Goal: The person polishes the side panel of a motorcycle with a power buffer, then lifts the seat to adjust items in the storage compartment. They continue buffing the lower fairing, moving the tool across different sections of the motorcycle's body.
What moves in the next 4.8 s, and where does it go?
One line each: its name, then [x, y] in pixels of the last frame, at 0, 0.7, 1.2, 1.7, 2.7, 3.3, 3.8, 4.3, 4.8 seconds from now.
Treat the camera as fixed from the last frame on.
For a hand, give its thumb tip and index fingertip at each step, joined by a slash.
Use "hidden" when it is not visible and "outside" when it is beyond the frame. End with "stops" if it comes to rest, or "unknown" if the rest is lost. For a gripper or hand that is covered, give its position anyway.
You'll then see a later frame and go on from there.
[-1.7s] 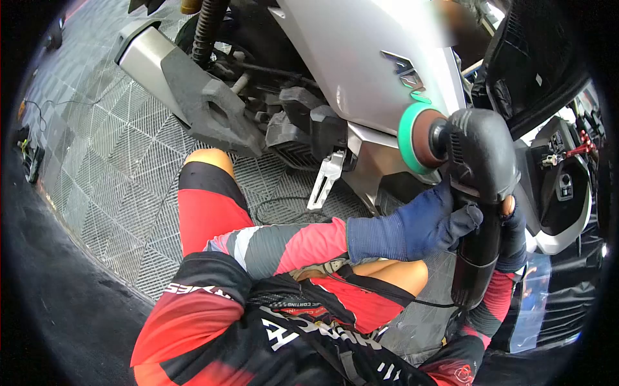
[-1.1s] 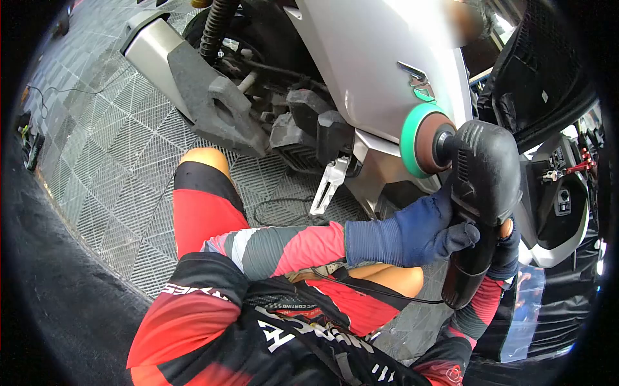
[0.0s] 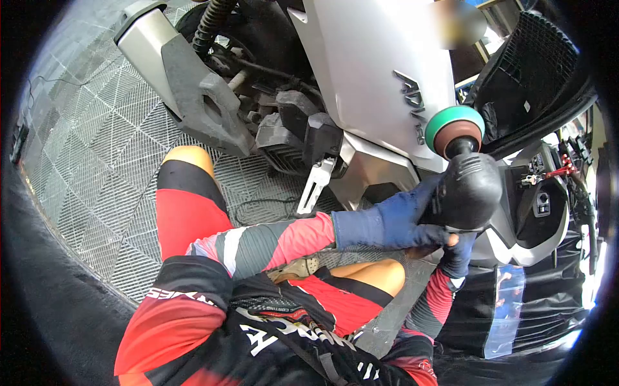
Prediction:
black power buffer with green pad: [464, 183] [444, 157] [449, 151] [356, 122] [398, 193] [217, 170] [301, 183] [308, 171] [332, 175]
left hand: [450, 243]/[449, 169] [430, 223]/[446, 162] [442, 218]/[442, 141] [378, 192]/[342, 128] [398, 250]/[377, 183] [152, 271]/[148, 222] [230, 242]/[235, 174] [239, 230]/[245, 159] [282, 228]/[295, 162]
right hand: [453, 227]/[457, 185] [410, 202]/[456, 143] [423, 199]/[447, 154] [340, 207]/[366, 133] [390, 238]/[384, 203] [317, 271]/[311, 211] [345, 221]/[332, 179] [340, 200]/[346, 173] [353, 201]/[355, 171]

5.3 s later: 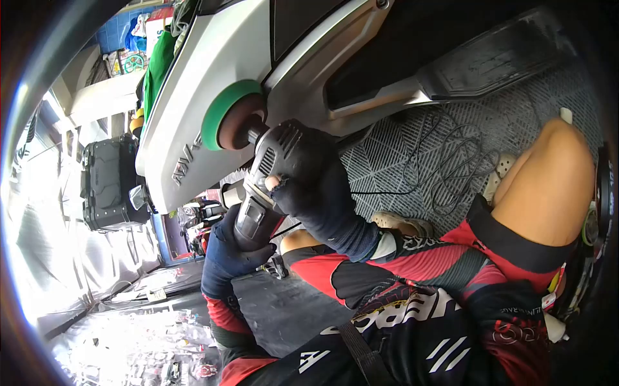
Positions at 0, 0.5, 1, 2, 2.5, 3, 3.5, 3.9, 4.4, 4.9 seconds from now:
black power buffer with green pad: [269, 166] [270, 141] [266, 207] [271, 116] [245, 113] [430, 6] [301, 62] outside outside outside
left hand: [271, 245]/[248, 203] [281, 232]/[257, 185] [275, 261]/[257, 230] [287, 228]/[272, 180] [308, 222]/[302, 191] [400, 145]/[372, 79] [344, 191]/[339, 154] [456, 129]/[425, 76] [460, 119]/[423, 61] [426, 130]/[399, 77]
right hand: [267, 185]/[265, 145] [273, 149]/[283, 102] [265, 217]/[268, 183] [257, 141]/[314, 49] [230, 165]/[278, 17] outside [297, 72]/outside unknown

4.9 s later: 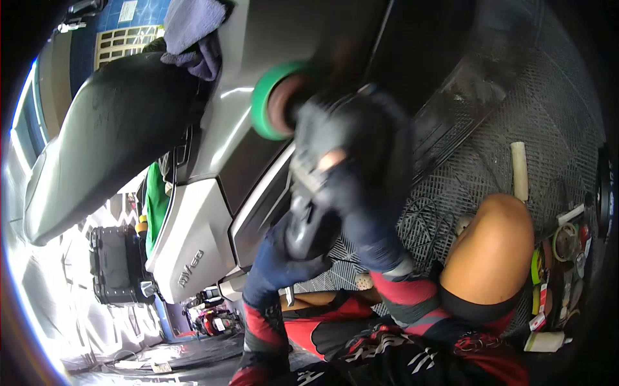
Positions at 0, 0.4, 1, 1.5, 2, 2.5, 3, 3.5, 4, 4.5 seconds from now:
black power buffer with green pad: [317, 156] [303, 159] [337, 121] [385, 64] [393, 65] [315, 76] [414, 54] [397, 58] [414, 55] [362, 119]
left hand: [327, 261]/[314, 218] [322, 265]/[315, 226] [339, 247]/[328, 199] [394, 208]/[379, 145] [397, 210]/[396, 162] [379, 218]/[383, 178] [418, 196]/[418, 150] [415, 203]/[415, 162] [425, 199]/[429, 151] [379, 240]/[381, 206]
right hand: [325, 163]/[372, 93] [303, 172]/[348, 89] [336, 132]/[391, 53] [421, 11]/outside [409, 12]/outside [288, 70]/outside [405, 7]/outside [387, 20]/outside [411, 5]/outside [352, 103]/[403, 35]

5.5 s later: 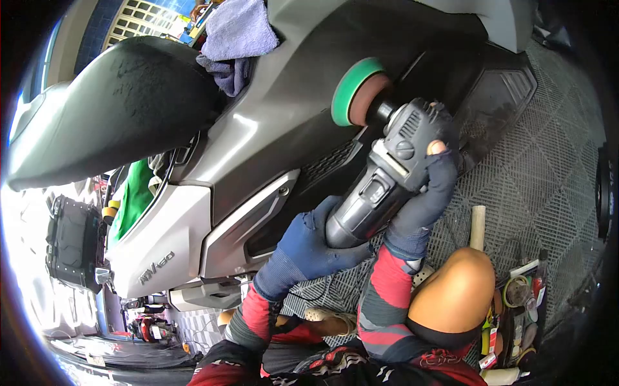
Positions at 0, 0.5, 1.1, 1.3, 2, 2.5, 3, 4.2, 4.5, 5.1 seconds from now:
black power buffer with green pad: [390, 157] [395, 162] [320, 217] [322, 215] [327, 211] [322, 211] [288, 202] [229, 214] [220, 206] [201, 187]
left hand: [367, 250]/[347, 201] [368, 249]/[345, 197] [301, 291]/[280, 246] [290, 287]/[272, 243] [286, 275]/[270, 232] [278, 278]/[263, 229] [275, 294]/[274, 264] [253, 291]/[303, 275] [285, 363]/[301, 344] [274, 353]/[286, 322]
right hand: [446, 143]/[433, 110] [459, 157]/[428, 112] [356, 211]/[358, 178] [359, 212]/[353, 183] [374, 215]/[353, 186] [365, 215]/[346, 187] [307, 205]/[344, 155] [203, 198]/[240, 185] [186, 183]/[225, 197] [161, 173]/[212, 173]

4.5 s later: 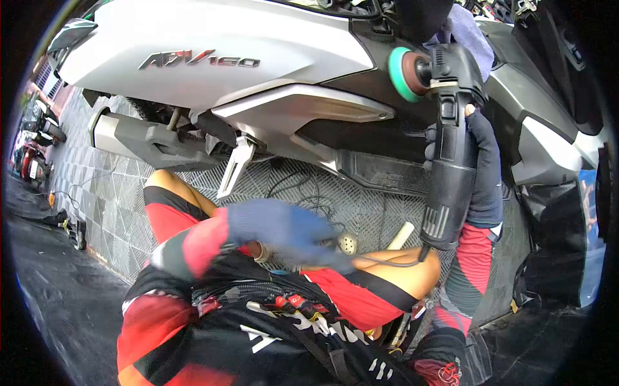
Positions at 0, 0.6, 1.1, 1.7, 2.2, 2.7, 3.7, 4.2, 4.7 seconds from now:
black power buffer with green pad: [450, 121] [463, 109] [460, 89] [467, 128] [442, 101] [451, 122] [451, 126] [374, 59] outside
left hand: [343, 259]/[327, 246] [328, 246]/[337, 217] [474, 75]/[478, 95] [489, 117]/[487, 130] [464, 97]/[451, 104] [468, 121]/[464, 120] [470, 120]/[458, 129] [393, 53]/[386, 68] outside
right hand: [473, 106]/[445, 115] [482, 95]/[459, 105] [484, 86]/[460, 80] [485, 132]/[470, 122] [455, 112]/[444, 103] [464, 131]/[452, 117] [462, 131]/[450, 120] [388, 70]/[377, 64] outside

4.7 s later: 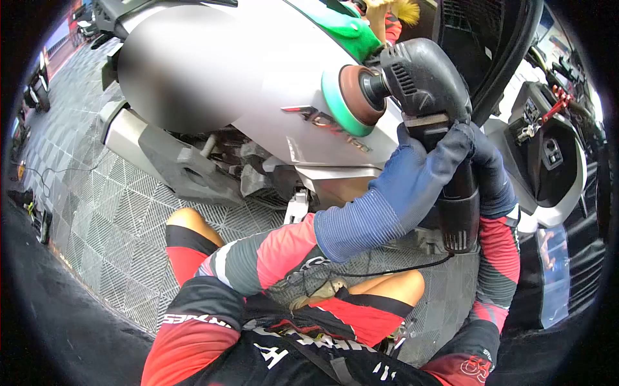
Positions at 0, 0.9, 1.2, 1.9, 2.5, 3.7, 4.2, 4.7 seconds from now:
black power buffer with green pad: [433, 124] outside outside outside outside [298, 74] [188, 3] [151, 12]
left hand: [462, 149]/[441, 131] outside outside outside outside [301, 145]/[356, 79] [212, 39]/[241, 21] [192, 31]/[234, 13]
right hand: [458, 147]/[439, 124] outside outside outside outside [268, 143]/[314, 48] [134, 52]/outside [90, 69]/[138, 13]

